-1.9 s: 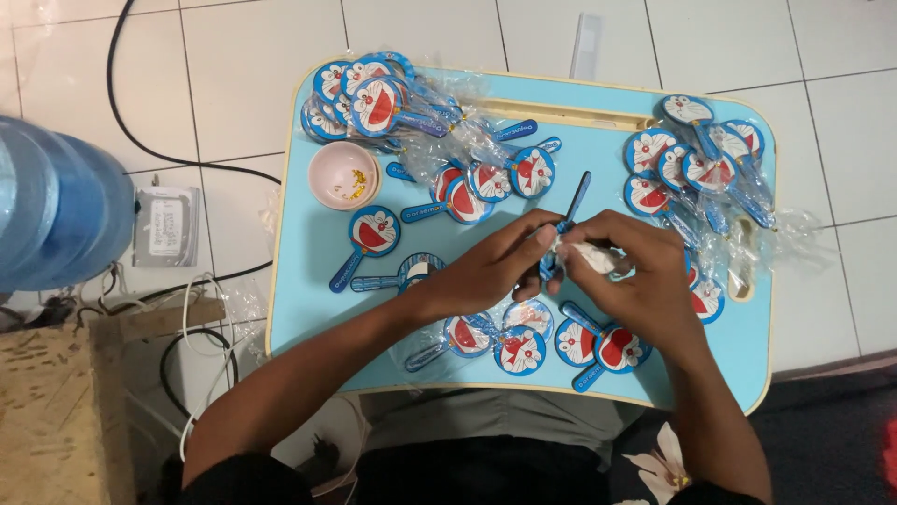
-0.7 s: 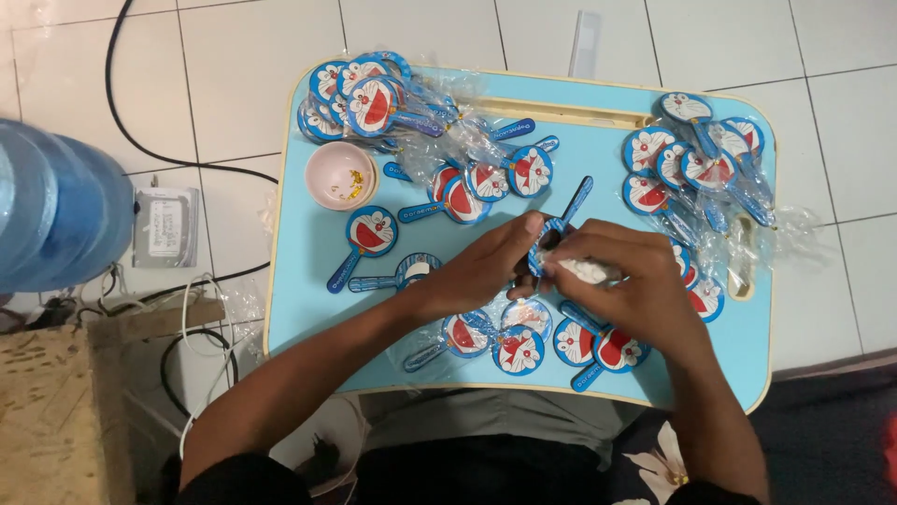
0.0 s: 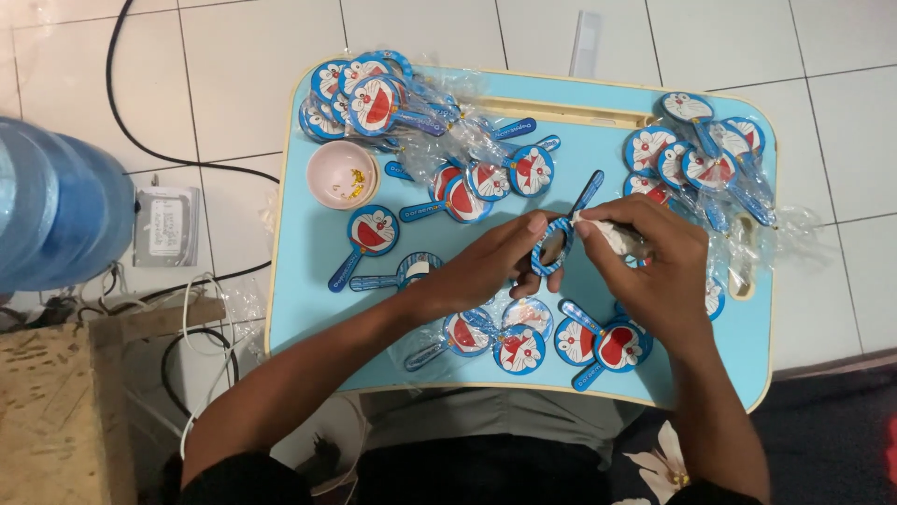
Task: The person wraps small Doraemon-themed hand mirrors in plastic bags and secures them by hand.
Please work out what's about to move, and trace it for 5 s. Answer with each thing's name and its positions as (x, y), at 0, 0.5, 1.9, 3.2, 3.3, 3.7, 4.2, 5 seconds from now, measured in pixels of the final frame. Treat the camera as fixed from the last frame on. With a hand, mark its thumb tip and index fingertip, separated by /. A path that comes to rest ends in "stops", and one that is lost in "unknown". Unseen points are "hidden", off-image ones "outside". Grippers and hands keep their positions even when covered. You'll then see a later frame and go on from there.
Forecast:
blue Doraemon hand mirror: (556, 237) (560, 241) (558, 234) (547, 230) stops
crumpled white tissue: (608, 234) (615, 222) (606, 227) (599, 240) (597, 243) (608, 231) (592, 239) (586, 238)
left hand: (532, 216)/(570, 244) (538, 228)/(574, 243) (531, 213)/(572, 235) (530, 208)/(574, 218) (532, 214)/(567, 223) (527, 207)/(555, 207) (548, 259)/(563, 229) (533, 212)/(551, 206)
right hand: (583, 223)/(582, 218) (593, 201)/(590, 195) (579, 222)/(576, 206) (570, 229)/(564, 220) (568, 230)/(564, 222) (584, 215)/(582, 207) (564, 224)/(563, 217) (562, 224)/(560, 214)

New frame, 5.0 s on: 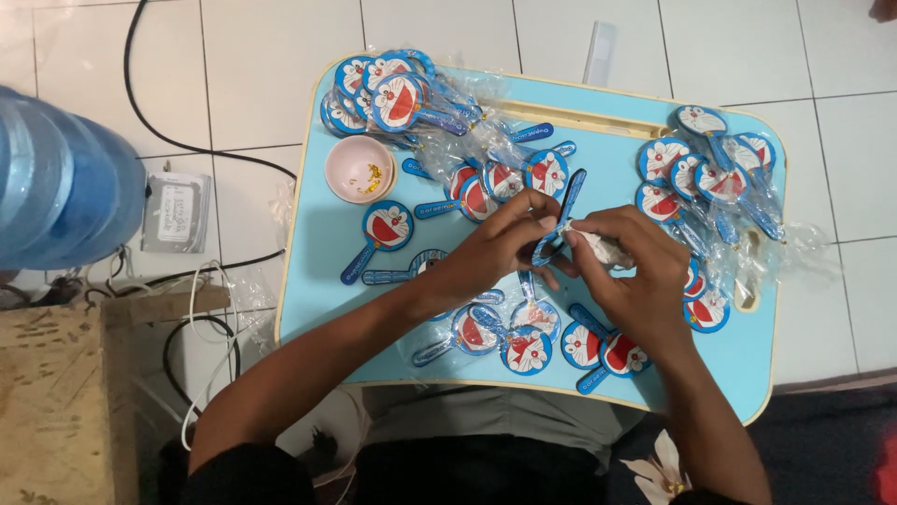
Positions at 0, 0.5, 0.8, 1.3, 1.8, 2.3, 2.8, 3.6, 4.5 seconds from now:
crumpled white tissue: (598, 245) (608, 245) (609, 244) (616, 239) (602, 251) (616, 237) (606, 241) (583, 264) (602, 260)
left hand: (545, 218)/(563, 213) (555, 222)/(576, 215) (551, 217)/(578, 216) (554, 229)/(586, 204) (552, 224)/(580, 210) (555, 223)/(580, 230) (559, 218)/(580, 232) (553, 206)/(569, 234) (533, 205)/(572, 233)
right hand: (574, 231)/(574, 221) (582, 228)/(582, 222) (584, 227)/(584, 221) (588, 222)/(590, 214) (570, 233)/(572, 227) (588, 217)/(589, 209) (572, 226)/(573, 217) (560, 258)/(550, 256) (576, 252)/(573, 252)

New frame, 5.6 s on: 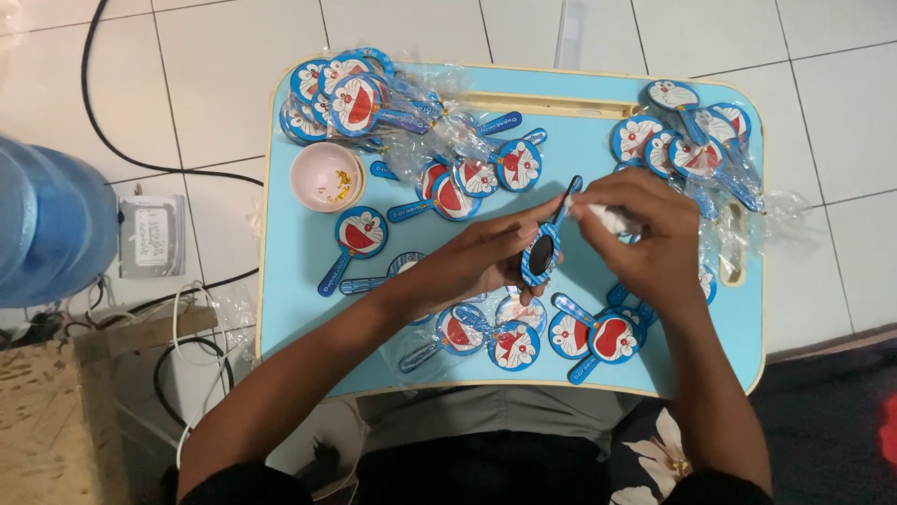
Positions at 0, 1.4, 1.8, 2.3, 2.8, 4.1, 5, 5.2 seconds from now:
blue Doraemon hand mirror: (544, 244) (545, 240) (520, 231) (526, 231) (519, 242) (514, 248) stops
crumpled white tissue: (605, 217) (639, 200) (584, 242) (580, 230) (575, 238) (577, 240) (584, 238) (574, 246)
left hand: (523, 223)/(560, 200) (525, 227)/(560, 206) (540, 250)/(539, 197) (538, 242)/(540, 201) (537, 246)/(550, 205) (518, 262)/(546, 214) (523, 261)/(547, 211) (526, 264)/(547, 213)
right hand: (576, 204)/(575, 203) (611, 176)/(613, 170) (570, 235)/(567, 224) (550, 219)/(551, 211) (542, 227)/(537, 219) (548, 221)/(545, 215) (558, 217)/(554, 211) (547, 228)/(541, 222)

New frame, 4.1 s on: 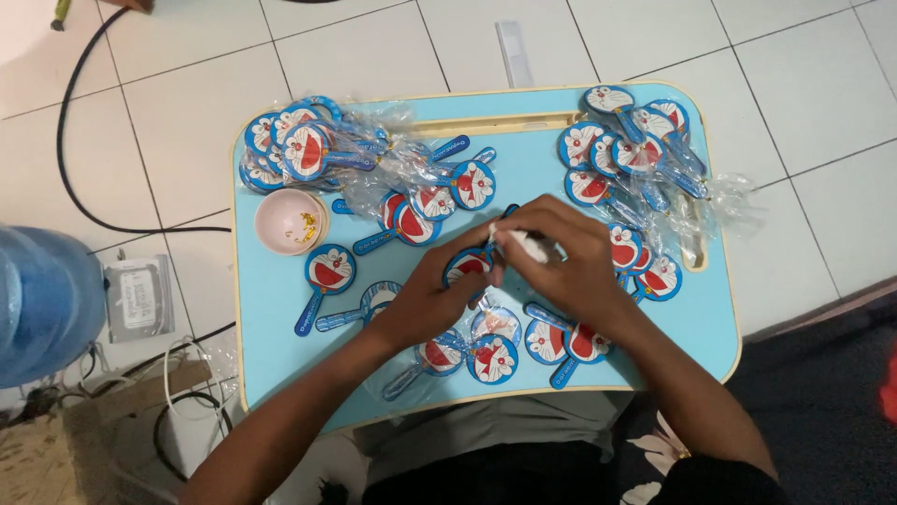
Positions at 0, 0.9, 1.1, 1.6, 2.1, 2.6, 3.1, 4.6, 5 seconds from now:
crumpled white tissue: (528, 245) (536, 242) (526, 252) (510, 267) (516, 258) (522, 256) (542, 237) (545, 235) (516, 260)
left hand: (480, 273)/(502, 225) (485, 272)/(502, 221) (488, 275)/(502, 223) (479, 273)/(501, 225) (485, 271)/(505, 225) (486, 281)/(506, 231) (491, 280)/(506, 228) (496, 265)/(504, 224) (453, 227)/(493, 214)
right hand: (499, 231)/(495, 226) (509, 226)/(505, 221) (499, 239)/(492, 233) (487, 252)/(481, 247) (494, 242)/(488, 236) (498, 241)/(493, 232) (511, 219)/(507, 210) (515, 219)/(511, 212) (489, 243)/(478, 239)

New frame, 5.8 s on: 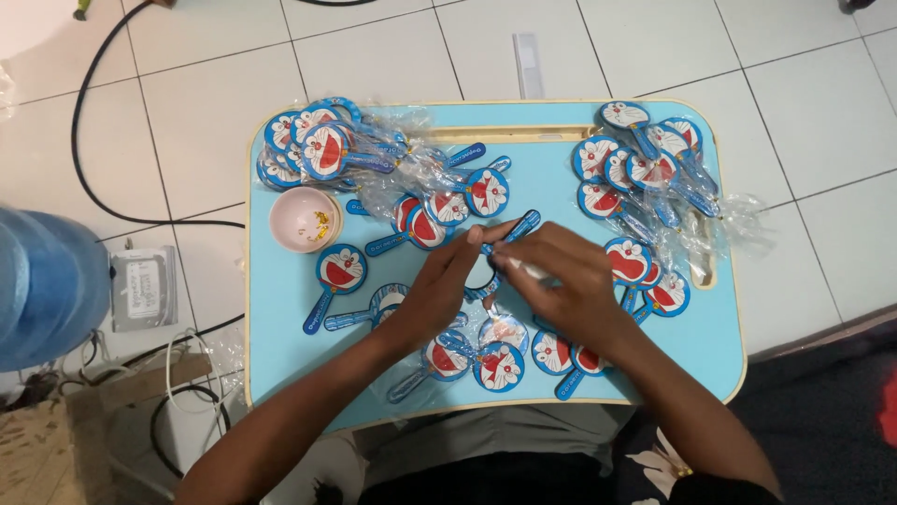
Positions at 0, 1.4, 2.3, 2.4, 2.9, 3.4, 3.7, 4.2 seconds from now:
crumpled white tissue: (527, 268) (536, 262) (542, 263) (566, 240) (573, 236) (556, 246) (560, 244) (544, 257)
left hand: (470, 231)/(511, 224) (463, 221)/(511, 216) (469, 224)/(523, 223) (469, 226)/(522, 220) (473, 226)/(523, 218) (469, 229)/(501, 245) (500, 250)/(509, 245) (474, 235)/(512, 224)
right hand: (506, 254)/(498, 250) (511, 248)/(501, 241) (515, 247)/(507, 239) (539, 222)/(532, 213) (546, 217)/(539, 207) (529, 234)/(523, 225) (537, 232)/(531, 226) (512, 245)/(510, 237)

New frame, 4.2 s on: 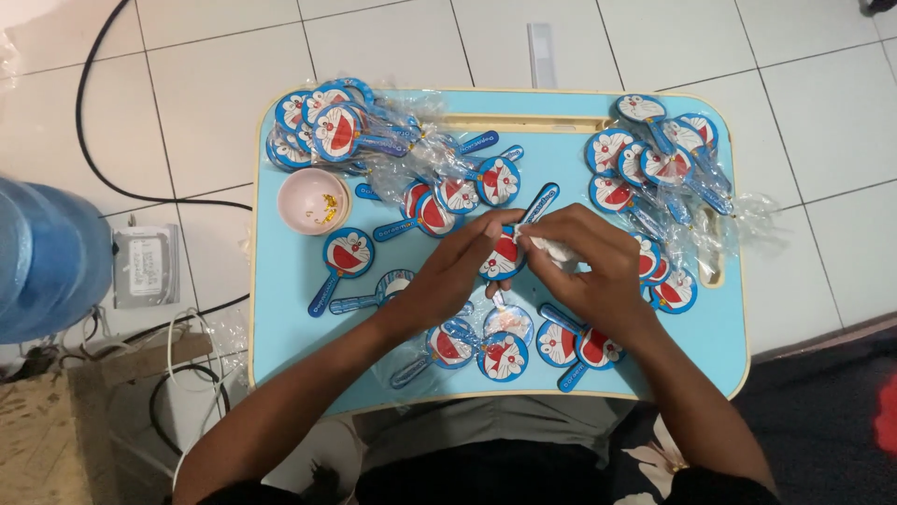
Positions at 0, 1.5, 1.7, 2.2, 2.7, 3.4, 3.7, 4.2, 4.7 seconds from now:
blue Doraemon hand mirror: (506, 244) (508, 245) (511, 248) (506, 256) (509, 251) (507, 254) (507, 265) (506, 256) (505, 250)
crumpled white tissue: (555, 250) (543, 255) (548, 248) (528, 271) (523, 284) (524, 284) (537, 266) (526, 273) (516, 282)
left hand: (484, 226)/(522, 216) (490, 224)/(525, 207) (482, 239)/(519, 234) (458, 224)/(534, 228) (490, 243)/(540, 248) (486, 227)/(539, 228) (493, 249)/(528, 262) (498, 244)/(534, 252) (482, 225)/(534, 260)
right hand: (522, 236)/(521, 228) (515, 241)/(511, 232) (524, 232)/(522, 226) (507, 258)/(496, 253) (499, 276)/(492, 275) (496, 270)/(493, 272) (511, 255)/(508, 253) (506, 260)/(498, 257) (493, 272)/(485, 266)

